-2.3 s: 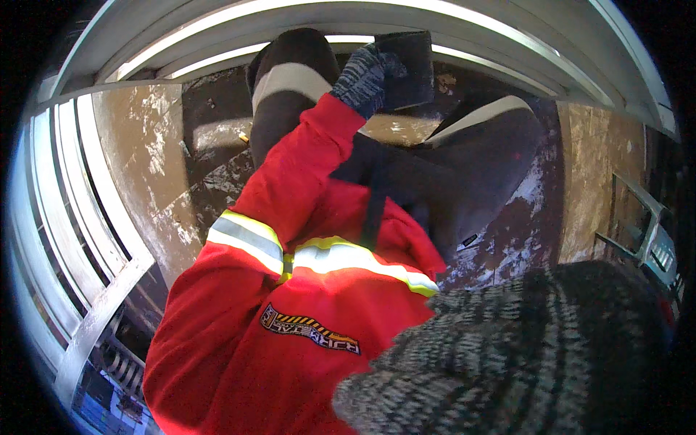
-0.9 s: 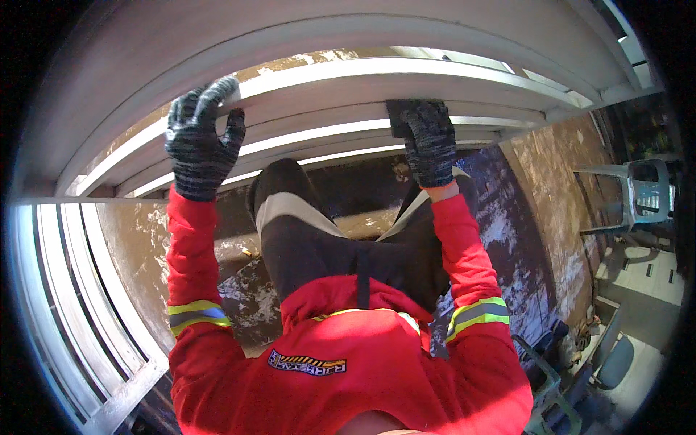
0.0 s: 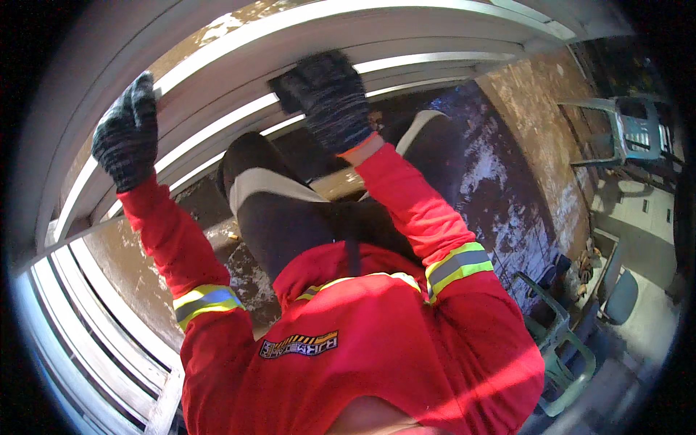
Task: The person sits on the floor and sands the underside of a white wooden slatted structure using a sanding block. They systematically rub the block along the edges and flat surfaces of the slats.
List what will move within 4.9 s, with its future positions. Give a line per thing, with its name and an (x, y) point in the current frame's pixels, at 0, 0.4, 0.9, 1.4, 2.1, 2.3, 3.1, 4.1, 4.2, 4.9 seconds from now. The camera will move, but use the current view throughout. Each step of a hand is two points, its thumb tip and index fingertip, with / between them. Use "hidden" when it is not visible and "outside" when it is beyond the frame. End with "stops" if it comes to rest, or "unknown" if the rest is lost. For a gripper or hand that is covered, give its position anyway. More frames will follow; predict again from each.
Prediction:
black sanding block: (302, 87) (365, 66) (433, 48) (438, 50) (468, 50) (477, 51) (346, 75) (420, 51) (407, 56) (318, 77)
left hand: (143, 88)/(141, 77) (141, 93)/(140, 89) (146, 95)/(140, 99) (144, 95)/(144, 100) (128, 119)/(129, 122) (130, 118)/(131, 129) (139, 111)/(135, 122) (144, 100)/(137, 124) (147, 92)/(144, 107) (137, 102)/(136, 115)
right hand: (300, 93)/(290, 77) (348, 78)/(339, 62) (421, 61)/(415, 40) (438, 61)/(424, 39) (468, 55)/(458, 37) (472, 59)/(465, 38) (338, 90)/(333, 70) (417, 60)/(408, 41) (399, 68)/(390, 47) (304, 91)/(302, 73)

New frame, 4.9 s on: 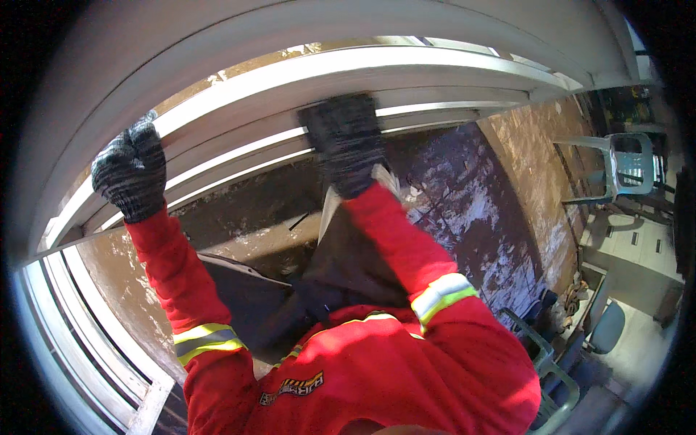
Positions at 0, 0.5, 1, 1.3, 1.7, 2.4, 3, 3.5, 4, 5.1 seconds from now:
black sanding block: (329, 117) (488, 100) (488, 101) (430, 106) (505, 103) (496, 105) (253, 140) (277, 131) (290, 160) (114, 207)
left hand: (143, 120)/(141, 132) (133, 131)/(133, 138) (106, 151)/(106, 136) (105, 152)/(102, 144) (108, 141)/(109, 130) (124, 160)/(114, 149) (158, 109)/(149, 138) (160, 105)/(154, 129) (284, 152)/(260, 116) (117, 202)/(116, 204)
right hand: (314, 129)/(314, 112) (487, 105)/(480, 86) (485, 107)/(476, 89) (436, 107)/(434, 95) (499, 106)/(496, 95) (491, 109)/(495, 96) (251, 156)/(240, 126) (276, 140)/(270, 121) (282, 155)/(262, 123) (373, 33)/(385, 15)

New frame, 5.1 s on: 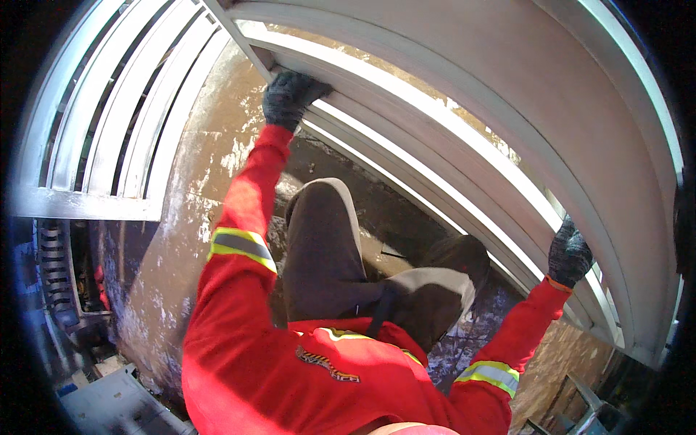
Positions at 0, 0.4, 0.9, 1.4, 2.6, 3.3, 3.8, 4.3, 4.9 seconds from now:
black sanding block: (313, 90) (310, 93) (366, 130) (358, 123) (359, 121) (389, 155) (336, 169) (258, 163) (300, 141)
left hand: (319, 91)/(316, 90) (314, 93)/(312, 90) (365, 124)/(365, 115) (345, 113)/(347, 101) (371, 123)/(367, 117) (398, 157)/(395, 149) (329, 177)/(342, 160) (267, 158)/(260, 149) (307, 137)/(305, 123)
right hand: (570, 214)/(583, 210) (572, 220)/(586, 213) (575, 222)/(588, 224) (576, 232)/(590, 230) (568, 217)/(575, 227) (560, 306)/(581, 299) (521, 259)/(537, 256) (308, 152)/(308, 132) (453, 204)/(448, 181)

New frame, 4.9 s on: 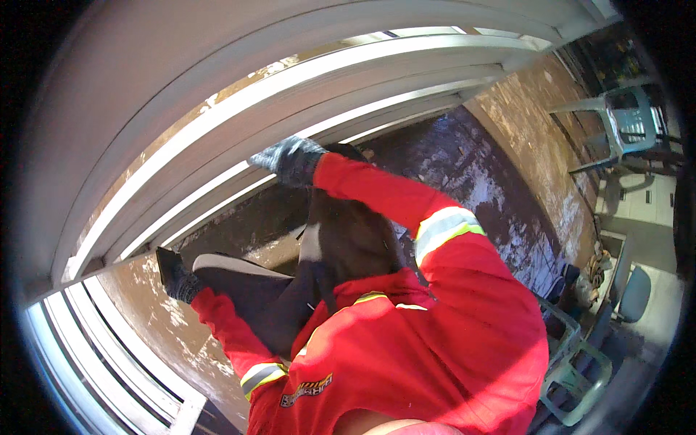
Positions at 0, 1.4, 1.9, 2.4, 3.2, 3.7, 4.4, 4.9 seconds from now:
black sanding block: (169, 265) (171, 247) (174, 248) (167, 259) (174, 274) (181, 272) (197, 282) (137, 261)
left hand: (166, 258)/(156, 253) (178, 240)/(168, 230) (184, 243)/(170, 234) (178, 255)/(170, 256) (186, 266)/(180, 273) (190, 270)/(178, 274) (202, 275)/(196, 281) (136, 263)/(123, 259)
right hand: (268, 162)/(247, 155) (453, 91)/(450, 65) (426, 92)/(433, 70) (237, 224)/(227, 188) (210, 231)/(196, 198) (223, 199)/(197, 170) (140, 284)/(137, 279) (154, 260)/(141, 262)

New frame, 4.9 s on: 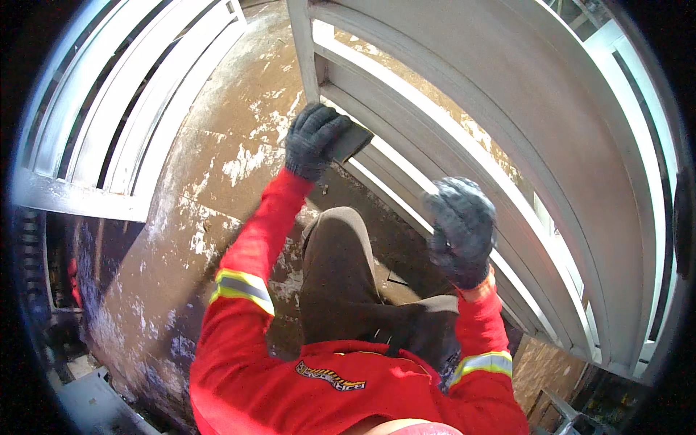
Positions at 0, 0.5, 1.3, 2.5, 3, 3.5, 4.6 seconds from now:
black sanding block: (348, 140) (345, 114) (356, 126) (357, 122) (340, 108) (364, 134) (352, 121)
left hand: (340, 136)/(347, 121) (356, 119)/(344, 113) (358, 123)/(356, 114) (369, 119)/(358, 112) (340, 104)/(336, 98) (362, 122)/(358, 114) (355, 119)/(349, 110)
right hand: (437, 212)/(432, 196) (521, 235)/(535, 209) (522, 234)/(539, 210) (524, 232)/(540, 215) (518, 230)/(539, 214) (521, 233)/(540, 211) (520, 228)/(539, 212)

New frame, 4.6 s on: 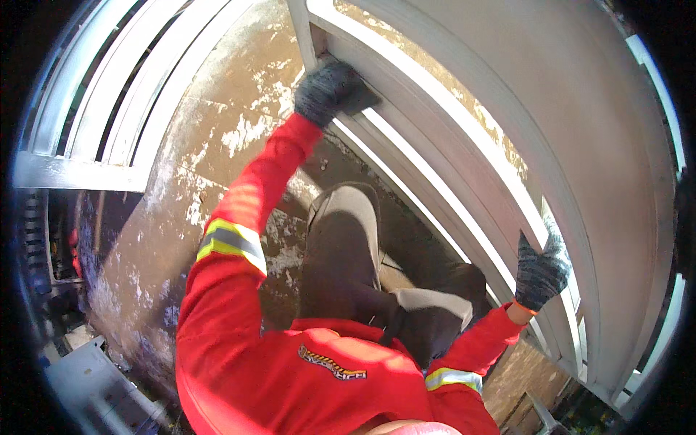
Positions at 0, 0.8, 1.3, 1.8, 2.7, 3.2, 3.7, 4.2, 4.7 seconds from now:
black sanding block: (356, 97) (392, 130) (380, 116) (407, 156) (358, 90) (366, 97) (436, 186) (389, 122) (382, 114)
left hand: (360, 95)/(354, 85) (396, 128)/(396, 116) (390, 118)/(378, 109) (408, 144)/(398, 129) (370, 97)/(358, 93) (371, 102)/(362, 96) (430, 175)/(438, 161) (409, 131)/(391, 122) (399, 130)/(390, 119)

